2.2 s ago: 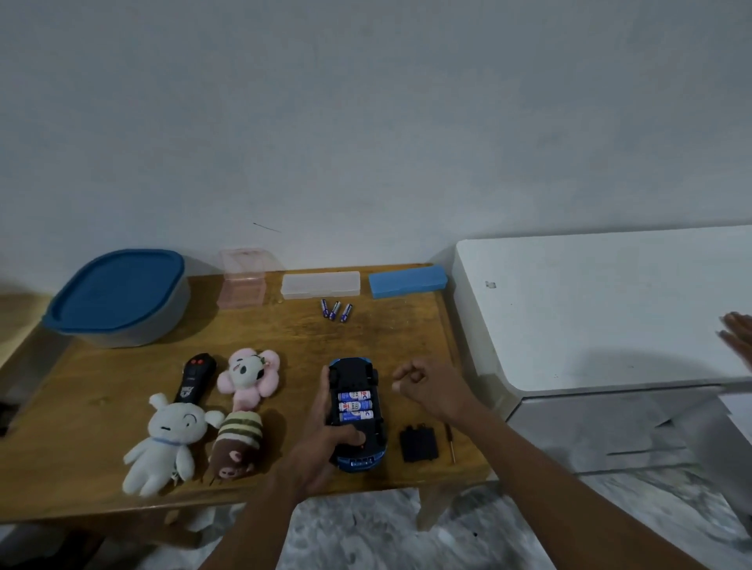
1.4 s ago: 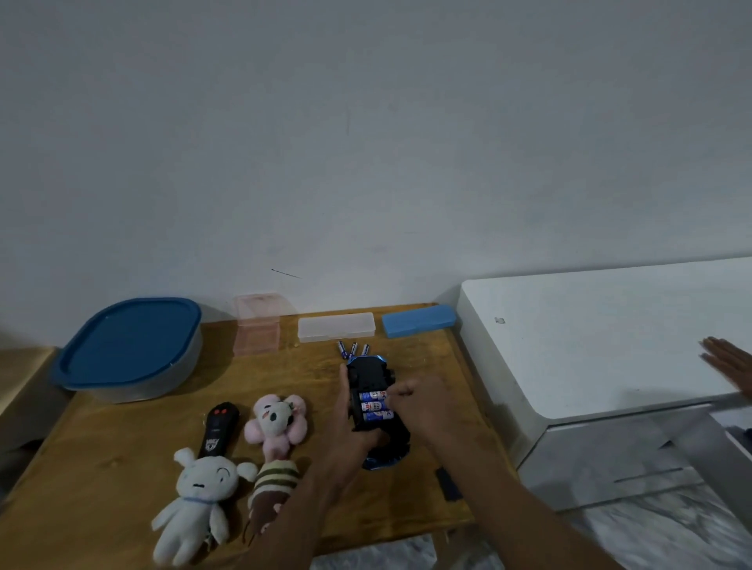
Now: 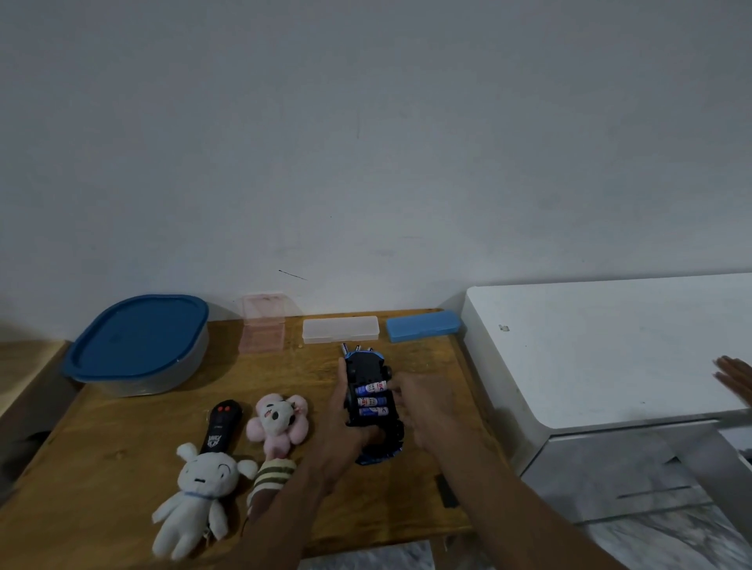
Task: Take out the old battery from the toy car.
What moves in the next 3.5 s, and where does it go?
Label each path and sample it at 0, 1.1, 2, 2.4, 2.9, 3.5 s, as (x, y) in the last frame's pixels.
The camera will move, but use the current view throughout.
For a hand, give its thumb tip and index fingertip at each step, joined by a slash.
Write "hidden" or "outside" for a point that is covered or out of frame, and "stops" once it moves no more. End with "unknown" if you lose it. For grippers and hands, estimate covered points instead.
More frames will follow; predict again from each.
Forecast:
blue and black toy car: (372, 405) (382, 429) (374, 427) (369, 423) (360, 413) (347, 409)
blue and white battery: (371, 401) (374, 420) (405, 393) (414, 408) hidden hidden
blue and white battery: (374, 411) (374, 411) (374, 411) (374, 411) (374, 411) (347, 414)
left hand: (379, 434)/(341, 359) (389, 462)/(366, 374) (382, 465)/(356, 376) (383, 460)/(350, 378) (374, 446)/(329, 373) (358, 439)/(321, 365)
right hand: (387, 387)/(389, 385) (380, 414)/(371, 407) (397, 371)/(391, 371) (401, 383)/(389, 380) (383, 395)/(387, 416) (362, 405)/(372, 415)

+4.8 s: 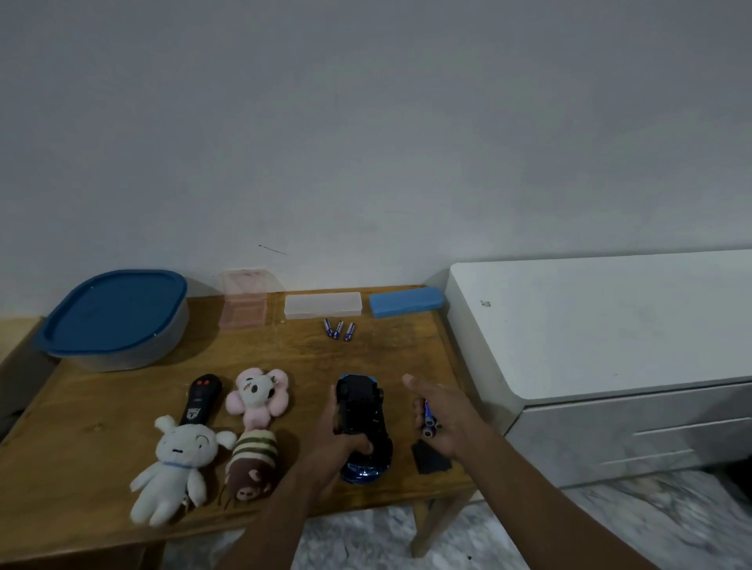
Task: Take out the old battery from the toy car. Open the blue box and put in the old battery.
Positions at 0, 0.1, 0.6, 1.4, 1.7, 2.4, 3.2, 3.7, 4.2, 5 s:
blue and black toy car: (362, 427) (361, 423) (358, 419) (353, 412) (353, 418) stops
blue plastic box: (407, 302) (407, 302) (407, 302) (407, 302) (407, 302) (407, 302) (409, 291) (408, 290) (409, 289) (404, 282)
blue and white battery: (429, 420) (432, 421) (440, 434) (471, 414) (468, 350) (449, 291) (447, 295) (448, 301) (448, 301) (430, 279)
left hand: (372, 458)/(347, 385) (371, 451)/(338, 387) (378, 441)/(362, 401) (362, 409)/(346, 397) (392, 352)/(380, 314) (410, 294)/(404, 266) (399, 289)/(399, 272) (401, 279)/(410, 266) (406, 278)/(410, 272) (402, 260)/(401, 263)
right hand: (402, 381)/(412, 395) (407, 385)/(414, 399) (420, 415)/(421, 422) (442, 384)/(450, 397) (445, 346)/(450, 355) (436, 284)/(445, 285) (433, 293)/(443, 290) (434, 297)/(439, 296) (431, 292)/(436, 300) (420, 280)/(423, 282)

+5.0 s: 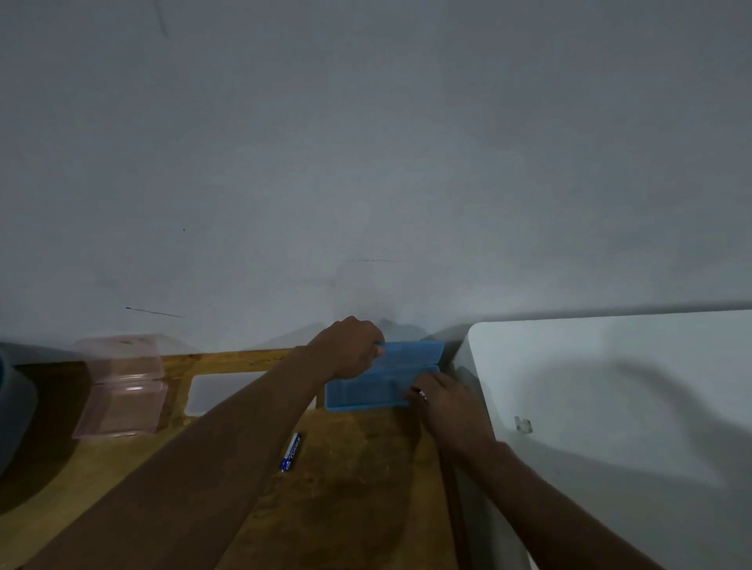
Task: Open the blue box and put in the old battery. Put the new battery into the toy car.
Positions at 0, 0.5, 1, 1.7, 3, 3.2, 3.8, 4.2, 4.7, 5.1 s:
blue and black toy car: outside outside outside outside outside outside outside outside (236, 515) (198, 485)
blue and white battery: (422, 395) (406, 393) (391, 392) hidden hidden hidden hidden hidden hidden hidden
left hand: (378, 347)/(378, 343) (380, 341)/(381, 337) (378, 353)/(379, 350) (334, 421)/(341, 404) outside outside outside outside outside/(167, 551) outside/(106, 487)
right hand: (404, 394)/(410, 389) (392, 397)/(379, 374) (430, 386)/(427, 343) (429, 439)/(427, 411) outside outside outside outside (234, 565)/(237, 530) (239, 454)/(274, 433)

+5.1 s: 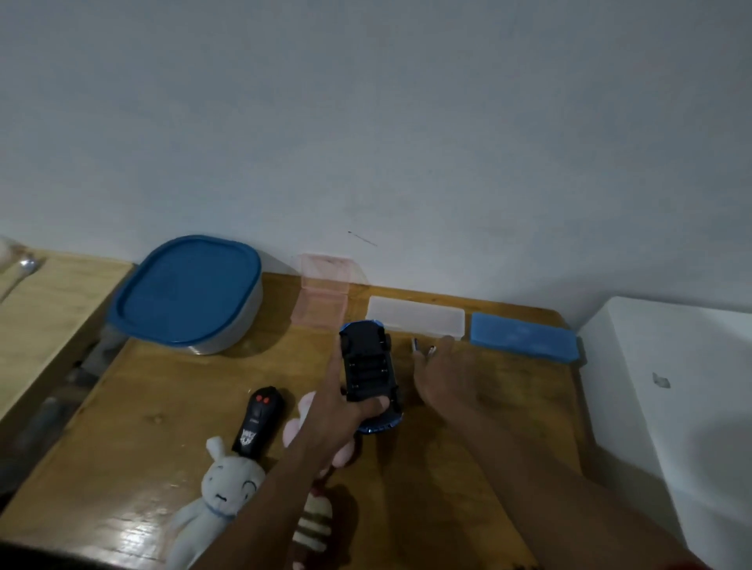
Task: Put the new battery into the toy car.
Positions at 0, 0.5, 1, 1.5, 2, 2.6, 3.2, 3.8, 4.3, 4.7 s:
blue and black toy car: (369, 375) (347, 355) (344, 343) (345, 342) (414, 392) (444, 454) (316, 436) (365, 415) (396, 398) (396, 382)
dark blue and silver battery: (415, 347) (414, 346) (432, 357) (454, 370) (484, 389) (525, 440) (327, 425) (368, 412) (399, 393) (387, 373)
dark blue and silver battery: (430, 351) hidden hidden hidden (482, 417) (518, 468) (482, 434) (448, 402) (469, 376) (456, 362)
dark blue and silver battery: hidden hidden hidden hidden (484, 423) (520, 486) (483, 447) (448, 409) (470, 383) (457, 367)
left hand: (385, 402)/(358, 333) (358, 380)/(342, 316) (351, 370)/(336, 304) (351, 370)/(346, 303) (425, 426)/(407, 343) (457, 491)/(446, 396) (331, 467)/(317, 375) (378, 449)/(375, 362) (406, 433)/(406, 347) (404, 412)/(405, 334)
right hand: (419, 349)/(440, 343) (402, 345)/(420, 345) (405, 377)/(417, 345) (417, 364)/(424, 351) (477, 401)/(472, 377) (510, 455)/(501, 456) (354, 411)/(359, 412) (405, 393)/(415, 395) (430, 371)/(439, 374) (420, 354)/(424, 361)

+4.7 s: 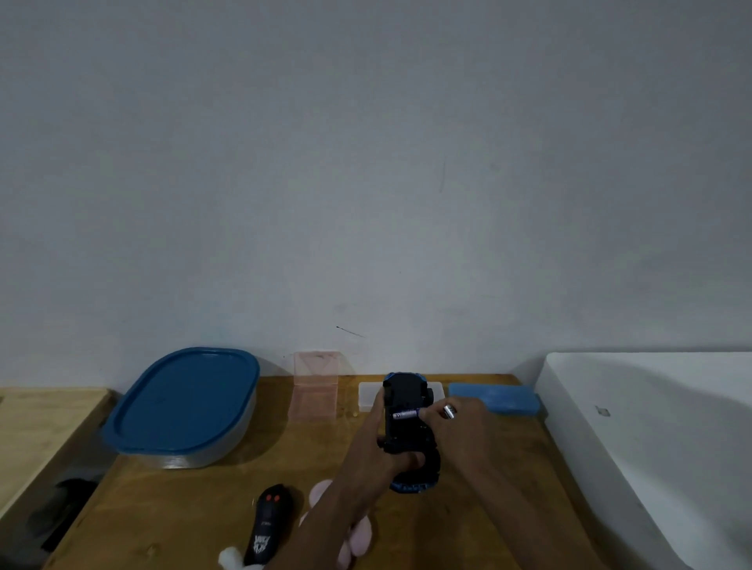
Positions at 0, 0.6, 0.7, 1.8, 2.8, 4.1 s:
blue and black toy car: (409, 430) (404, 422) (403, 425) (416, 463) (402, 456) (390, 457)
dark blue and silver battery: (405, 414) (400, 403) (399, 406) (412, 447) stops
dark blue and silver battery: (449, 411) (417, 413) (420, 412) (478, 455) (435, 435) (389, 442)
dark blue and silver battery: (451, 414) hidden hidden (481, 460) (439, 443) hidden
left hand: (419, 458)/(409, 388) (399, 452)/(390, 393) (419, 445)/(392, 382) (430, 495)/(417, 428) (414, 485)/(402, 414) (404, 482)/(386, 410)
right hand: (421, 408)/(424, 413) (411, 400)/(409, 396) (411, 397)/(415, 405) (462, 430)/(462, 438) (429, 412)/(422, 416) (384, 433)/(388, 417)

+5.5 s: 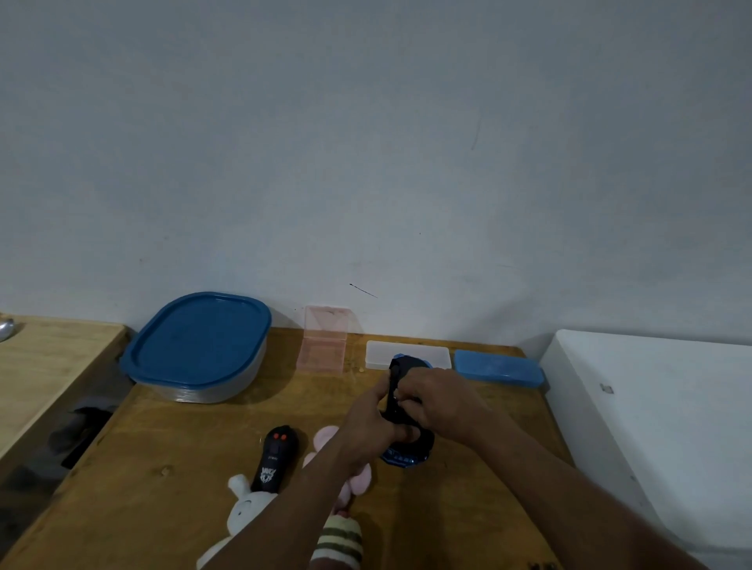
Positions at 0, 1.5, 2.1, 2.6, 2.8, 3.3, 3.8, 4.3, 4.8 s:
blue and black toy car: (404, 411) (424, 406) (419, 401) (403, 397) (402, 399) (404, 404) (406, 403) (440, 414) (489, 481)
dark blue and silver battery: hidden (466, 397) (455, 401) (415, 393) (412, 397) (404, 408) (406, 408) (439, 421) (491, 488)
left hand: (417, 434)/(411, 374) (439, 443)/(424, 366) (439, 441)/(424, 361) (421, 434)/(407, 357) (418, 434)/(403, 363) (421, 440)/(399, 362) (421, 443)/(397, 361) (451, 459)/(432, 369) (504, 518)/(493, 433)
right hand: (400, 398)/(396, 398) (451, 376)/(437, 367) (444, 383)/(434, 367) (425, 390)/(413, 380) (419, 386)/(417, 377) (421, 392)/(418, 379) (421, 401)/(415, 394) (448, 414)/(456, 410) (508, 469)/(504, 464)

